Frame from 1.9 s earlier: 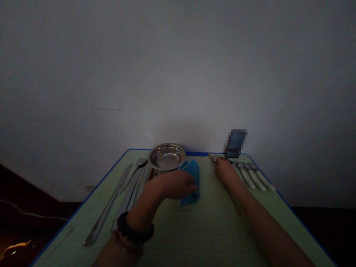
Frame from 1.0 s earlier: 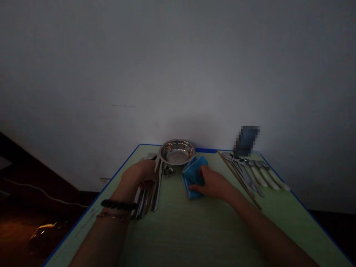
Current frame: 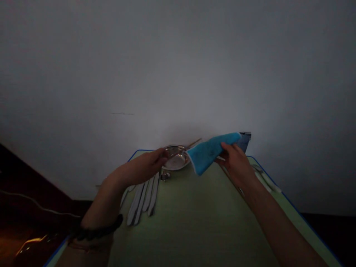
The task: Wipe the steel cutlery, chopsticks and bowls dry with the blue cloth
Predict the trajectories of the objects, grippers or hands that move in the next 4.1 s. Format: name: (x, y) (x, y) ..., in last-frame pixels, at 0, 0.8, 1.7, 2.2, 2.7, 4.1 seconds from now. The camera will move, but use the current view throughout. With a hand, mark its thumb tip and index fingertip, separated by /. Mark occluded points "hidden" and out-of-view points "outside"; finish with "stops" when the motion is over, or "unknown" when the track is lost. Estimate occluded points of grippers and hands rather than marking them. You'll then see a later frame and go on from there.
wooden chopstick: (172, 156) (196, 164) (201, 168) (204, 170) (206, 172) (202, 163)
left hand: (168, 160)/(169, 161) (187, 173)/(183, 179) unknown
right hand: (220, 143)/(219, 142) (215, 147)/(216, 147) (214, 152)/(221, 148) (217, 150)/(209, 146) (213, 149)/(211, 147) (223, 145)/(221, 148)

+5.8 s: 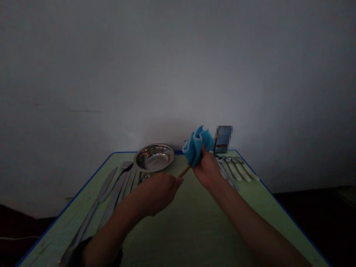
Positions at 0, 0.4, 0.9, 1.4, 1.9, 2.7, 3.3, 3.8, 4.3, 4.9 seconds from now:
blue cloth: (197, 146) (205, 143) (185, 153) (215, 143) (202, 152) (220, 140) (212, 148) (226, 134) (197, 136) (208, 140)
wooden chopstick: (187, 169) (194, 168) (188, 161) (187, 174) (179, 173) (191, 168) (186, 169) (188, 160) (184, 159) (188, 163)
left hand: (184, 179)/(177, 193) (188, 181)/(180, 198) (186, 179)/(183, 184) unknown
right hand: (201, 143)/(196, 139) (209, 138)/(202, 135) (193, 149)/(186, 148) (211, 142)/(212, 140) (199, 150)/(199, 146) (215, 137)/(214, 139) (208, 143)/(212, 151) (230, 124)/(225, 131) (204, 134)/(200, 130) (216, 134)/(210, 131)

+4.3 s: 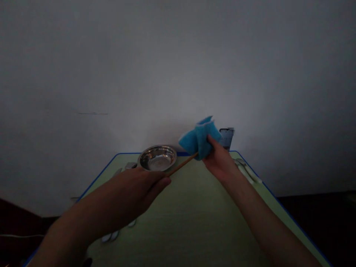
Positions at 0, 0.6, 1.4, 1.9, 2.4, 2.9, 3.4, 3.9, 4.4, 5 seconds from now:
blue cloth: (201, 138) (211, 142) (194, 151) (189, 153) (198, 150) (194, 148) (193, 153) (189, 151) (214, 138) (195, 149)
wooden chopstick: (188, 160) (192, 165) (182, 162) (178, 162) (180, 163) (180, 165) (180, 170) (178, 170) (183, 162) (185, 163)
left hand: (172, 182)/(170, 187) (176, 183)/(167, 194) (164, 172)/(167, 168) (162, 175)/(178, 162) (158, 178)/(174, 166) (163, 178)/(179, 165) (159, 188)/(183, 169) (162, 188)/(178, 173) (153, 182)/(156, 193) (174, 179)/(168, 191)
right hand: (207, 136)/(204, 132) (219, 136)/(213, 133) (205, 142)/(196, 140) (196, 150)/(194, 146) (204, 150)/(201, 145) (203, 146)/(199, 142) (199, 151)/(196, 148) (198, 147)/(195, 144) (219, 139)/(217, 135) (201, 146)/(197, 143)

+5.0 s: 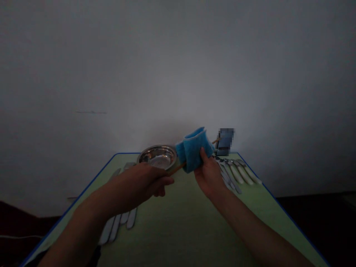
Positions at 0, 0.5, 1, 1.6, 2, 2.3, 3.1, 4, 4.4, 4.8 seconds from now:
blue cloth: (194, 150) (179, 160) (203, 150) (192, 184) (192, 179) (199, 145) (221, 143) (205, 150) (192, 150) (195, 148)
wooden chopstick: (184, 164) (185, 161) (201, 163) (191, 166) (199, 170) (194, 170) (191, 163) (187, 166) (184, 166) (183, 165)
left hand: (172, 181)/(166, 193) (170, 189)/(163, 205) (162, 176)/(161, 181) (161, 157)/(161, 157) (162, 157)/(162, 155) (181, 194)/(181, 179) (167, 189)/(170, 192) (168, 189)/(165, 197) (163, 187)/(158, 196) (162, 187)/(144, 203)
right hand: (200, 147)/(196, 144) (190, 153)/(185, 152) (205, 141)/(199, 145) (189, 171)/(184, 171) (190, 161)/(186, 162) (206, 138)/(200, 134) (219, 134)/(214, 132) (209, 139)/(200, 138) (207, 146)/(197, 142) (206, 145)/(202, 142)

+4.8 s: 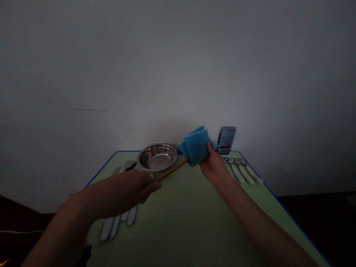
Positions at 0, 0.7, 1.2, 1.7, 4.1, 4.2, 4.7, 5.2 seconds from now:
blue cloth: (196, 146) (187, 144) (210, 136) (188, 147) (209, 147) (218, 144) stops
wooden chopstick: (184, 162) (169, 155) (179, 158) (186, 153) (184, 166) (186, 166) (183, 161) (189, 154)
left hand: (163, 184)/(145, 200) (127, 182)/(137, 188) (155, 184)/(143, 202) (166, 179)/(155, 193) (171, 189)/(158, 203) (168, 191)/(155, 206) (161, 183)/(155, 190) (173, 177)/(171, 184)
right hand: (208, 143)/(204, 140) (199, 136)/(195, 133) (210, 131)/(209, 134) (196, 135)/(191, 143) (215, 136)/(213, 145) stops

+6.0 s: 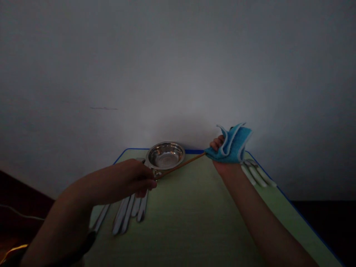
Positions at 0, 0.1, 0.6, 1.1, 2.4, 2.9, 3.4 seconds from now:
blue cloth: (231, 145) (232, 145) (214, 151) (235, 140) (196, 169) (213, 184) (208, 187)
wooden chopstick: (185, 163) (184, 163) (191, 163) (191, 167) (191, 151) (162, 146) (198, 169)
left hand: (157, 183)/(145, 197) (157, 182)/(146, 196) (170, 186)/(161, 200) (165, 192)/(163, 206) (161, 152)/(161, 151) (138, 131)/(140, 135) (172, 160)/(173, 160)
right hand: (234, 132)/(228, 142) (234, 131)/(228, 143) (215, 138)/(212, 151) (233, 130)/(229, 137) (188, 148)/(190, 156) (194, 169)/(195, 175) (189, 171)/(190, 177)

